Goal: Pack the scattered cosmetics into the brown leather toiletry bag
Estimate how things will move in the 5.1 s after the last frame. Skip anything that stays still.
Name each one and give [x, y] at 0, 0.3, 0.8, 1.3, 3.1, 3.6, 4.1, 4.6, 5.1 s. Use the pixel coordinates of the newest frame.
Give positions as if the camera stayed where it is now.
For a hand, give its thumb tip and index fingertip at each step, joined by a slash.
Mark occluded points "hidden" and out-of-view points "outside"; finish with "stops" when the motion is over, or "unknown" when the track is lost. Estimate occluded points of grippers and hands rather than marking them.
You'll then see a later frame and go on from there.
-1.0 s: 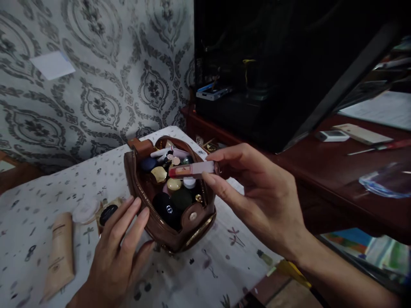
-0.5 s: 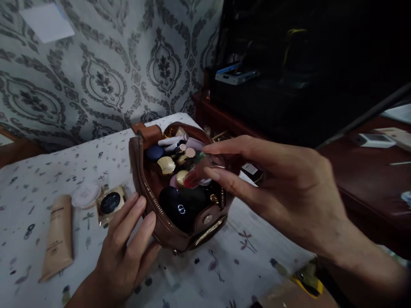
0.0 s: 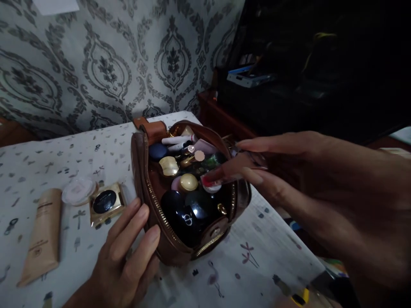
red lip gloss tube: [202, 148] [193, 131] hidden hidden hidden hidden hidden hidden hidden
beige cosmetic tube: [44, 237] [44, 237] [44, 237] [44, 237] [44, 237] [44, 237] [44, 237] [37, 215] [26, 225]
left hand: [150, 239]/[160, 227] [150, 235]/[157, 230] [150, 236]/[157, 228] [148, 235]/[156, 236] [144, 238]/[166, 242] [140, 244]/[157, 240] [51, 215]/[39, 213] [34, 228]/[29, 221] [77, 203]/[74, 177]

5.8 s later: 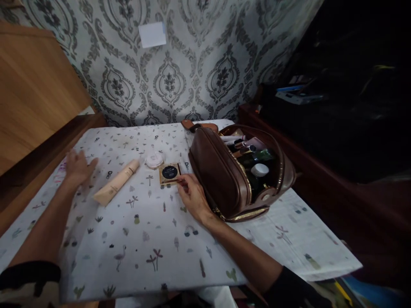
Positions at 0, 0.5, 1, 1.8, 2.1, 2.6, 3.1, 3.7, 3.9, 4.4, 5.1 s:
pink and white tube with pink cap: [62, 174] [78, 167] [84, 168] [95, 178] [97, 185] [89, 191] [91, 195] [91, 199] [93, 200] [122, 211] [153, 208]
left hand: [100, 156]/[85, 150] [79, 170]/[79, 166] [90, 166]/[78, 166] [96, 178]/[87, 180] [96, 187]/[91, 190] [92, 191]/[88, 185] [88, 199]/[88, 197] [89, 206]/[87, 197] [91, 206]/[90, 203] [119, 210]/[116, 218] [149, 198]/[141, 209]
right hand: [179, 185]/[175, 180] [180, 186]/[175, 180] [179, 186]/[175, 182] [180, 187]/[175, 181] [180, 186]/[174, 181] [177, 186]/[174, 183] [177, 186]/[174, 183] [178, 186]/[174, 183] [178, 186]/[174, 183] [162, 199]/[158, 192] [167, 209]/[165, 196]

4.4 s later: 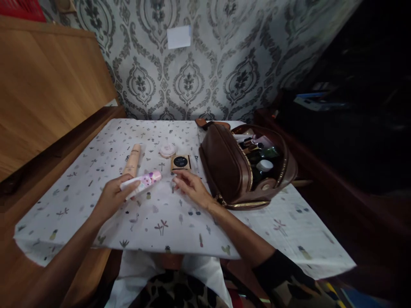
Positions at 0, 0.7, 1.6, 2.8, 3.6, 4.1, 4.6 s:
pink and white tube with pink cap: [141, 183] [166, 182] [230, 189] [282, 139] hidden hidden hidden
left hand: [140, 180]/[136, 188] [165, 174]/[156, 184] [217, 171]/[205, 170] [225, 180]/[260, 168] [225, 181]/[257, 168] [223, 181]/[259, 171] [173, 144]/[171, 138]
right hand: [174, 179]/[171, 174] [180, 181]/[178, 175] [286, 207]/[281, 184] [288, 135]/[283, 135] unknown

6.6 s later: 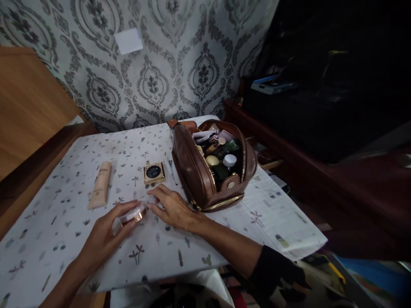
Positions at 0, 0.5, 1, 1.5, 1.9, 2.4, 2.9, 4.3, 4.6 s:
round clear pink powder compact: [133, 215] [138, 216] [140, 210] [152, 197] [156, 195] [157, 193] [220, 140] [190, 154] [192, 153]
left hand: [135, 220]/[138, 205] [141, 224]/[134, 199] [136, 222]/[139, 199] [138, 218]/[149, 187] [152, 173]/[155, 166] [156, 150]/[158, 153] [190, 169]/[200, 157] [183, 176]/[201, 156] [183, 176]/[201, 156]
right hand: [147, 206]/[145, 196] [137, 235]/[137, 203] [132, 235]/[137, 194] [139, 227]/[145, 179] [144, 214]/[150, 182] [146, 219]/[151, 176] [208, 158]/[218, 120] [198, 155]/[189, 152] [199, 153]/[190, 151]

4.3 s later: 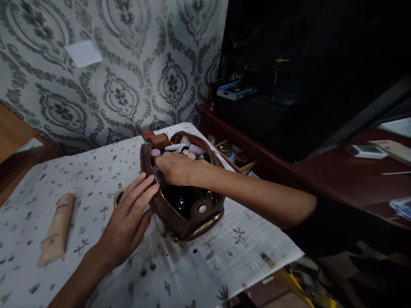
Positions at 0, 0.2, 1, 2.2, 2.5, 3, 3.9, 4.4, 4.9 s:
square gold compact with black center: [118, 198] [118, 198] [118, 198] [132, 198] [128, 196] [126, 199] [126, 199] [125, 200] [125, 204]
left hand: [148, 208]/[161, 186] [148, 207]/[161, 185] [121, 203]/[119, 185] [133, 211]/[133, 190] [127, 205]/[121, 188] [131, 203]/[121, 189] [129, 204]/[118, 190] [125, 203]/[115, 192] [126, 212]/[118, 198]
right hand: [167, 175]/[159, 172] [168, 174]/[159, 171] [172, 168]/[163, 170] unknown

